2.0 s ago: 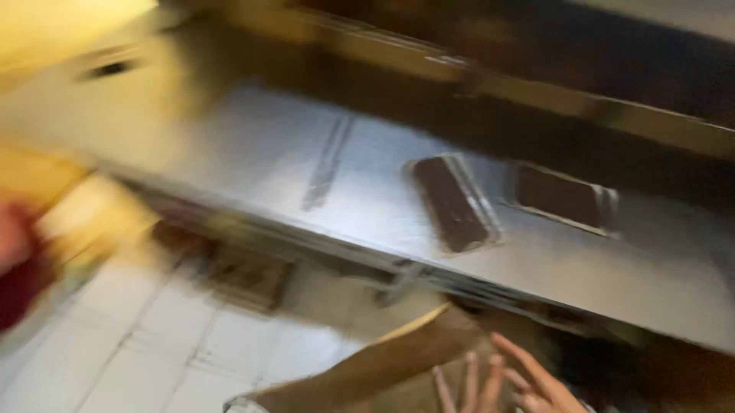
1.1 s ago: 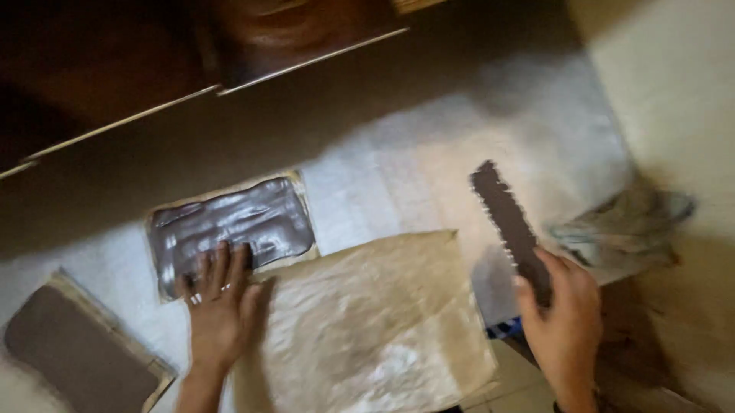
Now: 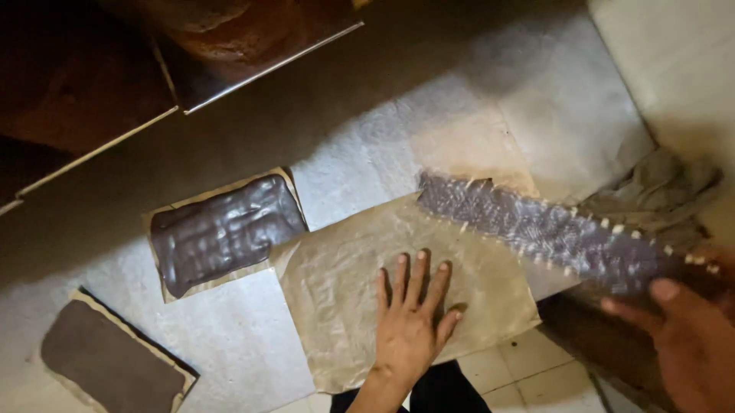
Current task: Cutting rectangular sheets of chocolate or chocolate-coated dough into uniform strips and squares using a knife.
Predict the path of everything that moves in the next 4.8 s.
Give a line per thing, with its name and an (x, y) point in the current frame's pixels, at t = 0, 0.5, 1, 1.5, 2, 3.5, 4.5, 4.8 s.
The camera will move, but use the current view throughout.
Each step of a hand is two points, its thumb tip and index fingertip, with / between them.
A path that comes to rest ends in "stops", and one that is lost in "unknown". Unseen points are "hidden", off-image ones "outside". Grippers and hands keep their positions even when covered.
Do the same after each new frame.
large brown parchment sheet: (396, 293) (377, 276) (383, 279) (454, 249) stops
textured chocolate strip: (563, 235) (397, 296) (472, 259) stops
long serrated knife: outside outside outside outside (185, 316) (462, 355) (469, 345) (470, 342)
left hand: (458, 313)/(440, 267) (309, 346)/(293, 317) (302, 345)/(272, 312) outside (167, 377)/(175, 361) (405, 336)/(380, 288) (433, 314)/(390, 258) (431, 311)/(390, 257)
right hand: (669, 292)/(699, 245) (472, 293)/(467, 274) (470, 313)/(491, 277) (516, 247)/(503, 236) outside/(184, 410) outside (490, 403)/(503, 398) (493, 401)/(506, 395)

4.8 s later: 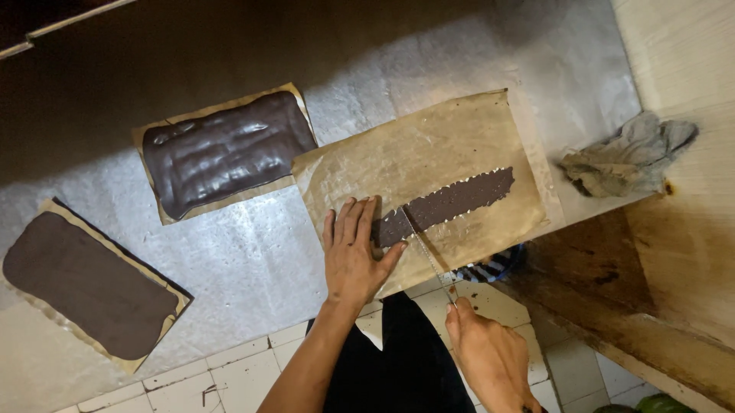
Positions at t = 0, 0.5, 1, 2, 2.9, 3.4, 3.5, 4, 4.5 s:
large brown parchment sheet: (423, 195) (423, 195) (413, 191) (410, 189) (393, 162) stops
long serrated knife: (436, 273) (452, 264) (478, 194) (458, 248) (425, 260) (423, 258) (423, 259) (425, 264) (430, 275)
left hand: (405, 244)/(372, 198) (406, 241)/(371, 199) (433, 297)/(404, 248) (422, 265)/(407, 217) (401, 239)/(383, 203) stops
right hand: (453, 316)/(463, 313) (467, 312)/(473, 313) (468, 241)/(469, 249) (461, 286)/(469, 295) (437, 299)/(449, 304) (436, 300)/(447, 299) (436, 299)/(449, 301) (442, 308)/(457, 313) (447, 316)/(459, 320)

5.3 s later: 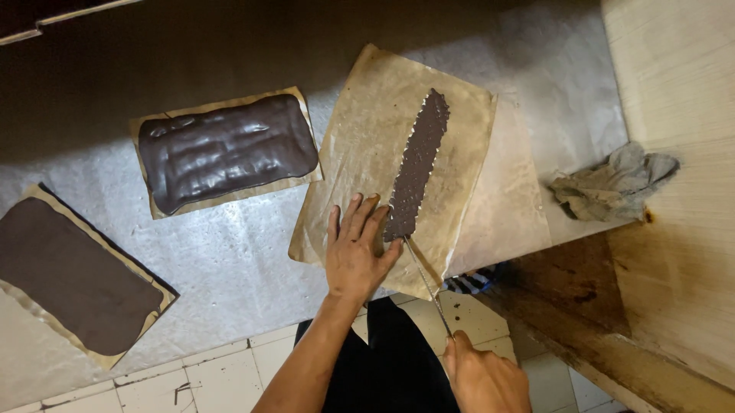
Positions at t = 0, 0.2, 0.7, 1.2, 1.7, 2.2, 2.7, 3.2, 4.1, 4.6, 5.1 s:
large brown parchment sheet: (396, 171) (396, 171) (396, 171) (396, 171) (396, 171) (396, 171) (396, 171) (388, 172) (373, 166) (361, 170) (361, 170)
long serrated knife: (435, 302) (436, 303) (428, 272) (426, 272) (432, 290) (439, 305) (447, 286) (440, 262) (413, 240) stops
left hand: (399, 241)/(384, 208) (399, 241)/(384, 208) (401, 243)/(385, 209) (401, 243)/(386, 211) (401, 242)/(386, 209) (403, 241)/(387, 207) (394, 236)/(388, 210) (407, 255)/(381, 213) (369, 239)/(341, 185) (379, 232)/(345, 200) (371, 224)/(351, 206)
right hand: (452, 347)/(463, 355) (455, 351)/(463, 357) (440, 313)/(452, 320) (438, 313)/(448, 315) (445, 332)/(454, 337) (453, 346)/(460, 352) (461, 331)/(471, 336) (453, 306)/(462, 313) (438, 275)/(451, 278) (438, 270)/(452, 277) (438, 272)/(450, 272)

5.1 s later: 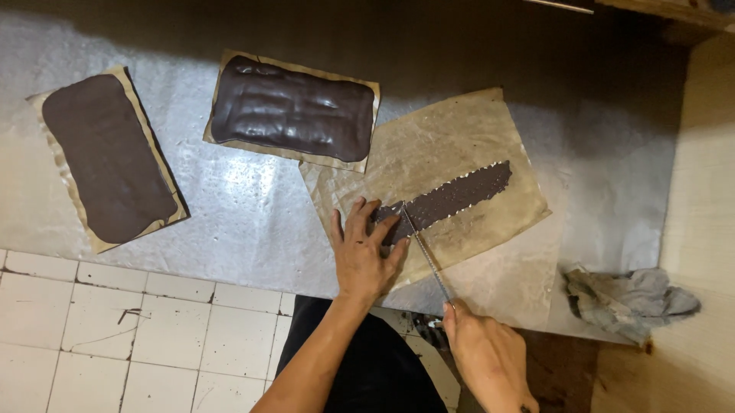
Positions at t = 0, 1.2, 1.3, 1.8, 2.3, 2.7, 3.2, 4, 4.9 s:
long serrated knife: (435, 272) (444, 298) (443, 299) (435, 275) (433, 280) (439, 301) (440, 275) (419, 280) (403, 276)
right hand: (450, 313)/(459, 318) (457, 342)/(465, 338) (458, 340)/(466, 343) (446, 311)/(455, 324) (445, 320)/(453, 335) (454, 344)/(461, 350) (446, 314)/(452, 328) (417, 316)/(421, 330) (396, 315)/(397, 334)

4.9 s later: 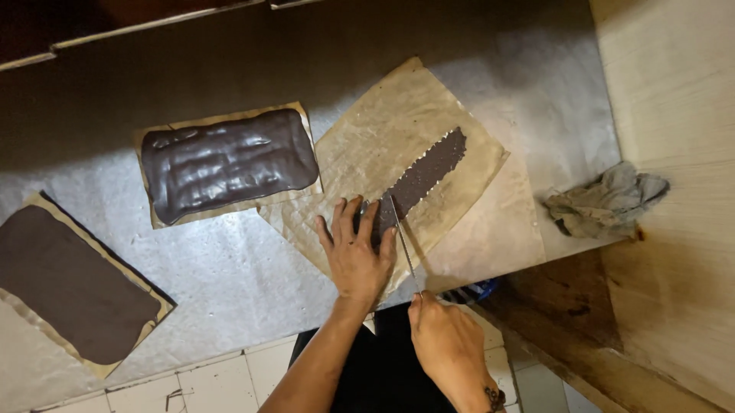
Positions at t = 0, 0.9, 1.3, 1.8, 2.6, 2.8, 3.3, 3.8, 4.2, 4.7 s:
long serrated knife: (409, 264) (421, 296) (418, 261) (410, 257) (410, 262) (410, 260) (407, 272) (409, 304) (440, 265) (427, 251)
left hand: (393, 230)/(373, 202) (393, 229)/(377, 202) (390, 227)/(385, 205) (386, 229)/(383, 207) (385, 231)/(384, 207) (387, 230)/(384, 207) (388, 232)/(384, 208) (388, 231)/(383, 208) (389, 235)/(386, 212) (397, 236)/(388, 214)
right hand: (417, 302)/(425, 318) (432, 337)/(438, 350) (427, 300)/(434, 312) (417, 294)/(425, 304) (414, 299)/(420, 311) (415, 298)/(421, 310) (411, 313)/(414, 328) (415, 348)/(421, 361) (446, 306)/(453, 312) (444, 282)/(456, 293)

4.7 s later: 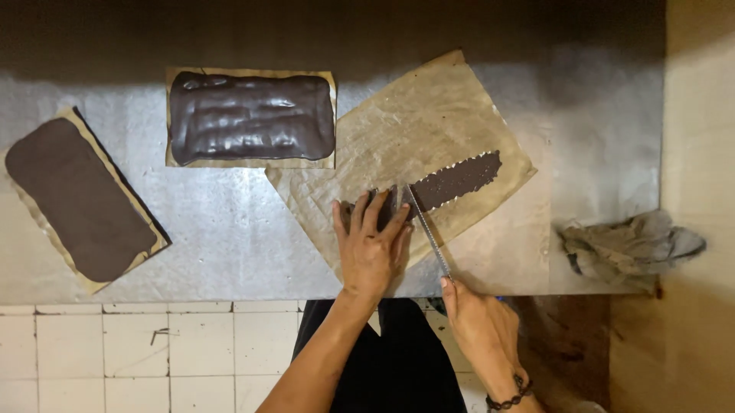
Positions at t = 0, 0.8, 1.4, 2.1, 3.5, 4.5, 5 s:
long serrated knife: (438, 250) (438, 248) (440, 258) (449, 280) (465, 263) (583, 331) outside
left hand: (409, 228)/(405, 204) (410, 221)/(405, 205) (410, 221)/(404, 203) (411, 222)/(405, 205) (404, 222)/(395, 207) (459, 256)/(464, 255) (578, 354)/(586, 340)
right hand: (447, 285)/(458, 299) (451, 284)/(465, 303) (452, 294)/(464, 313) (459, 317)/(467, 325) (473, 301)/(476, 307) (566, 374)/(561, 379) outside

